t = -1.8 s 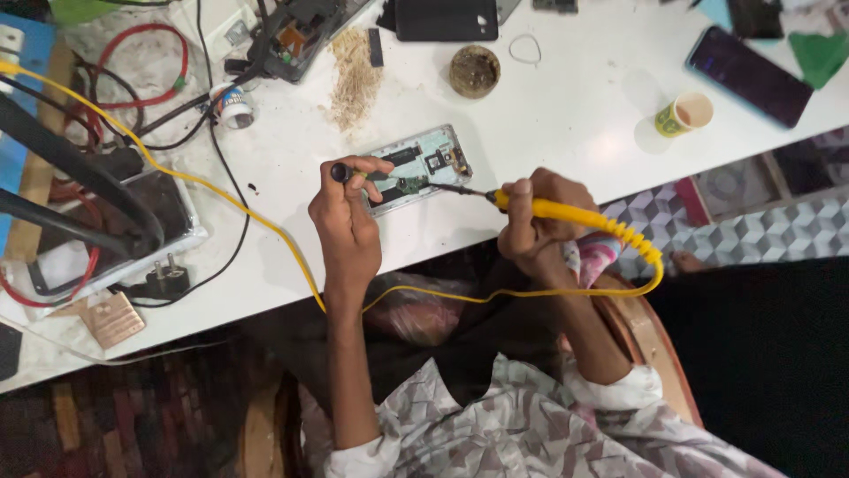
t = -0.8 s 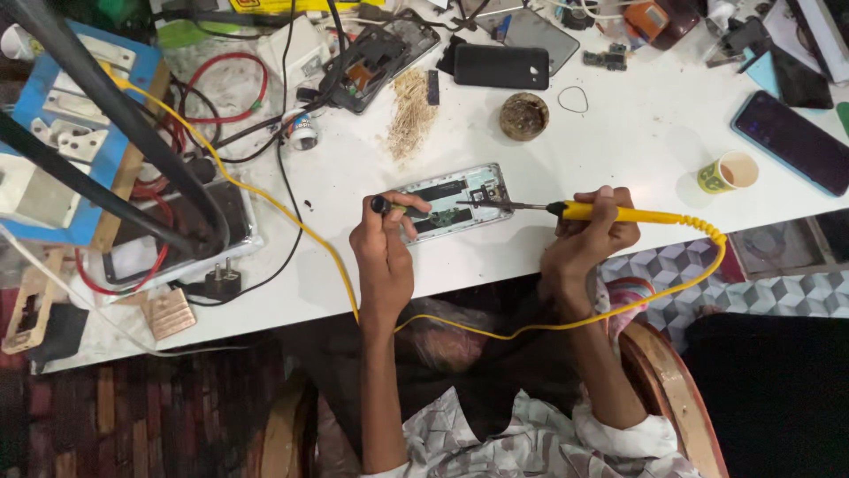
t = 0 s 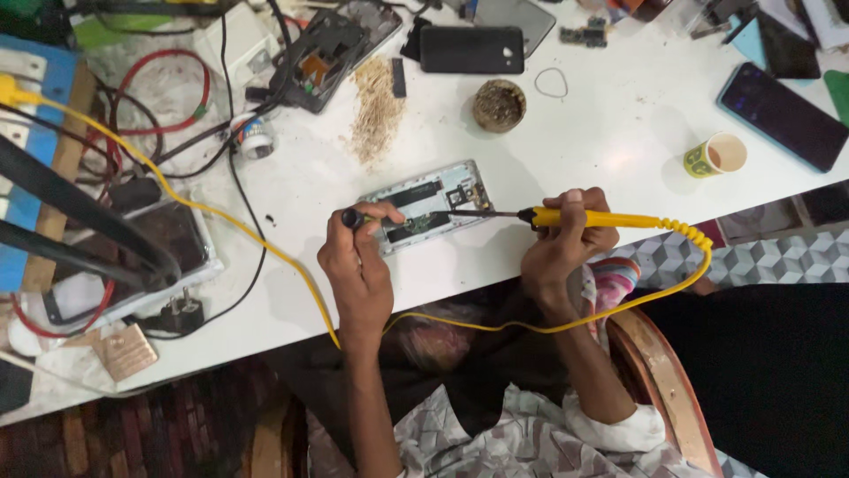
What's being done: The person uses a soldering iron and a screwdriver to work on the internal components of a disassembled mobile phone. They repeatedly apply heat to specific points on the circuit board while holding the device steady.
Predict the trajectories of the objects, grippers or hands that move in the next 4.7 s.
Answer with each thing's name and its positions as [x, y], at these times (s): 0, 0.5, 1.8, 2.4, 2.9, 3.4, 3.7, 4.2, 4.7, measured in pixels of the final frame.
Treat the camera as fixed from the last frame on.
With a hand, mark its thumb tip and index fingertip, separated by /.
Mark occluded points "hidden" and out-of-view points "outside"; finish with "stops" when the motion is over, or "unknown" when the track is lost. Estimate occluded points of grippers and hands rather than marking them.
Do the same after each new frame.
yellow soldering iron: [557, 216] [550, 225] [539, 209] [563, 209] [581, 216] [565, 216] [555, 216] [558, 214] [548, 215]
left hand: [364, 222]/[379, 216] [370, 219]/[387, 219] [372, 219]/[382, 219] [378, 224]/[391, 229] [350, 219]/[363, 217] [361, 218]/[376, 216] [373, 221]/[388, 214] [369, 220]/[386, 212] [366, 216]/[380, 210]
right hand: [576, 192]/[558, 209] [565, 203]/[548, 221] [524, 186]/[521, 213] [579, 209]/[567, 198] [601, 207]/[575, 208] [594, 202]/[563, 206] [586, 203]/[556, 205] [586, 206]/[557, 208] [580, 205]/[550, 207]

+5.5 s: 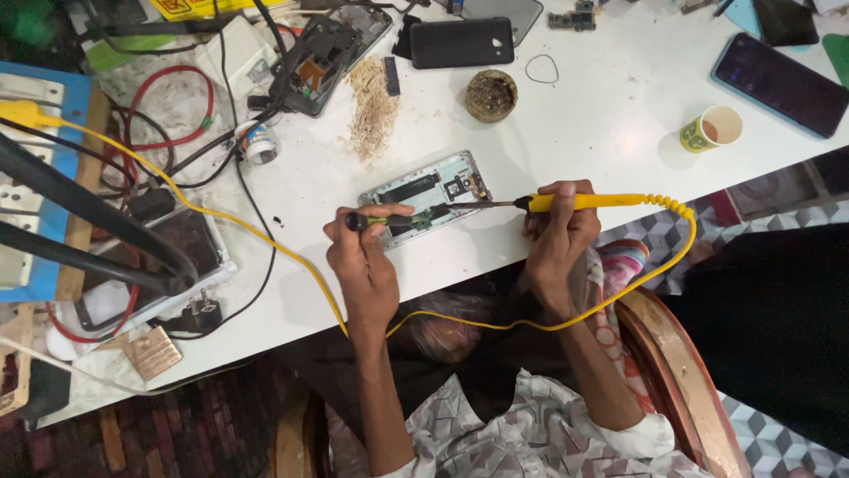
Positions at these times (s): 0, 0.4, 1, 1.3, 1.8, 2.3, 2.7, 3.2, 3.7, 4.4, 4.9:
yellow soldering iron: [547, 203] [547, 196] [560, 201] [561, 182] [561, 179] [561, 180] [562, 192] [567, 181] [568, 197] stops
black and green screwdriver: [377, 220] [375, 211] [383, 220] [368, 223] [362, 224] [352, 231] [355, 240] [357, 227] [368, 224] stops
left hand: [371, 218]/[387, 215] [373, 207]/[386, 211] [382, 221]/[395, 222] [362, 223]/[377, 217] [352, 234]/[365, 220] [347, 224]/[362, 218] [353, 233]/[368, 224] [349, 221]/[362, 219] [361, 222]/[374, 213] [368, 219]/[380, 211] [365, 225]/[382, 212]
right hand: [569, 184]/[544, 194] [566, 178]/[543, 191] [578, 193]/[560, 189] [556, 183]/[557, 174] [569, 181]/[557, 175] [583, 178]/[564, 172] [586, 182]/[566, 177] [591, 177]/[570, 174] [592, 183]/[569, 184] [587, 180]/[562, 187] [587, 179]/[562, 191]

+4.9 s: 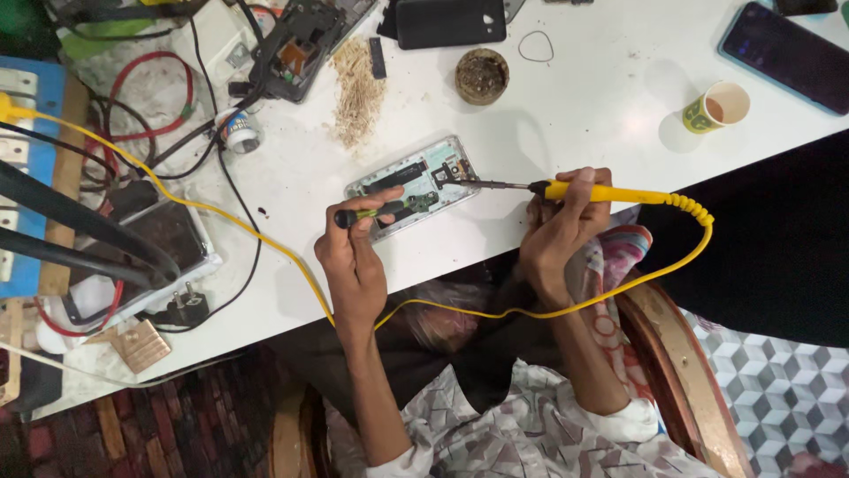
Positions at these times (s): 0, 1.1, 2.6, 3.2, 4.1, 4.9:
yellow soldering iron: [564, 190] [551, 187] [548, 191] [547, 191] [551, 197] [547, 200]
right hand: [591, 172]/[564, 184] [577, 168]/[550, 180] [570, 169]/[549, 187] [569, 168]/[546, 185] [576, 176]/[553, 190] [573, 179]/[550, 193]

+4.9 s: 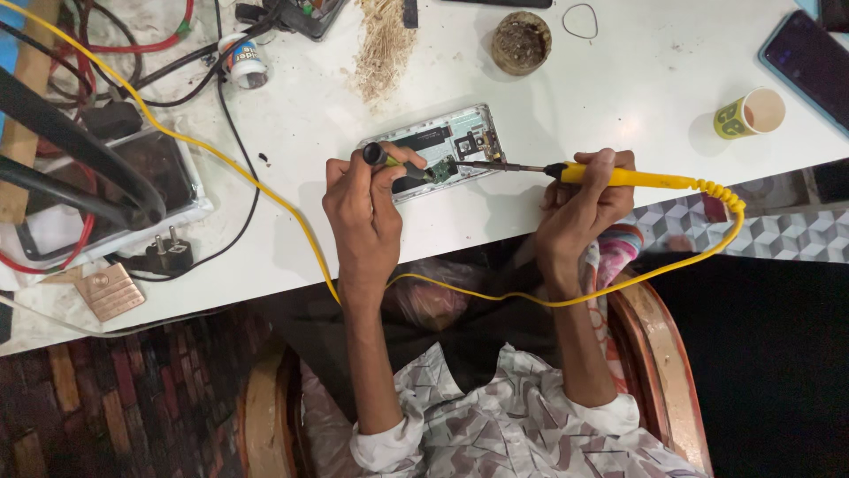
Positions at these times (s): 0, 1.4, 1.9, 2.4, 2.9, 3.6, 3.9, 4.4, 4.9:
yellow soldering iron: [578, 174] [565, 155] [569, 178] [576, 172] [572, 168] [581, 170] [578, 174] [586, 170] [584, 171]
black and green screwdriver: [395, 162] [390, 167] [389, 152] [366, 169] [307, 246] [392, 295] [339, 363] [397, 171] [402, 175]
left hand: [384, 162]/[400, 160] [379, 165]/[395, 160] [379, 157]/[392, 147] [348, 166]/[358, 159] [291, 249]/[277, 245] [395, 300]/[399, 290] [370, 361]/[348, 363] [396, 176]/[408, 170] [395, 176]/[406, 172]
right hand: [613, 154]/[582, 167] [593, 144]/[570, 146] [594, 156]/[569, 171] [603, 151]/[577, 165] [605, 149]/[576, 159] [612, 154]/[585, 161] [611, 156]/[584, 164] [615, 154]/[588, 165] [619, 154]/[588, 165]

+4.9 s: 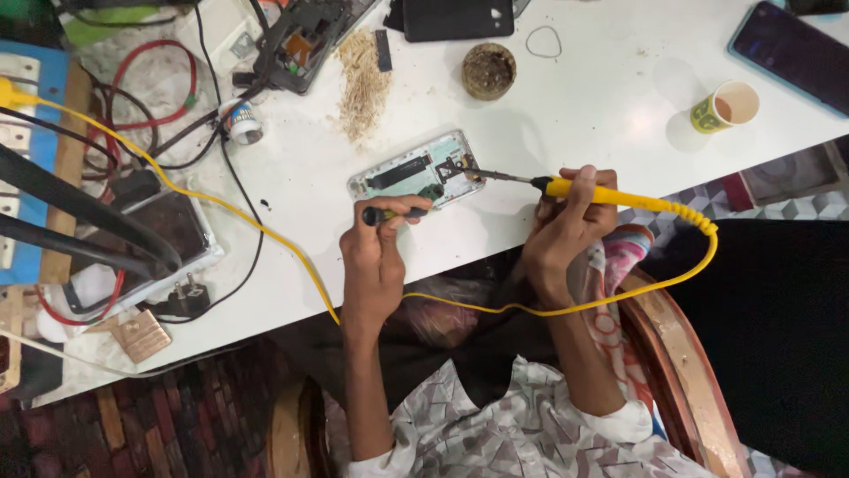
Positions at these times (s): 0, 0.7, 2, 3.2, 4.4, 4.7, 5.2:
black and green screwdriver: [394, 212] [368, 204] [385, 188] [384, 204] stops
left hand: [388, 214]/[397, 209] [365, 201]/[373, 197] [382, 188]/[392, 182] [378, 201]/[393, 196] stops
right hand: [594, 170]/[569, 182] [591, 178]/[566, 191] [603, 171]/[576, 188] [588, 150]/[558, 171] [582, 151]/[555, 172] [583, 151]/[556, 170] [577, 157]/[549, 176]

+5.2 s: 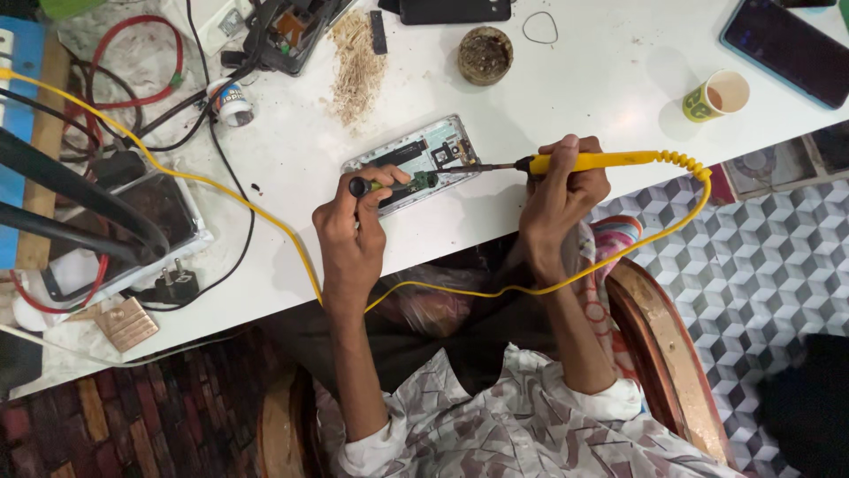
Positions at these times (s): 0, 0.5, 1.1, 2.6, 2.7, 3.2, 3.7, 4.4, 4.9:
yellow soldering iron: [549, 163] [537, 174] [573, 171] [613, 90] [626, 112] [581, 157] [569, 163] [560, 160] [558, 162]
right hand: [574, 137]/[545, 157] [544, 145]/[529, 162] [580, 150]/[567, 148] [624, 87]/[611, 83] [624, 105]/[620, 94] [611, 136]/[583, 151] [591, 138]/[562, 157] [578, 135]/[552, 155] [561, 138]/[540, 157]

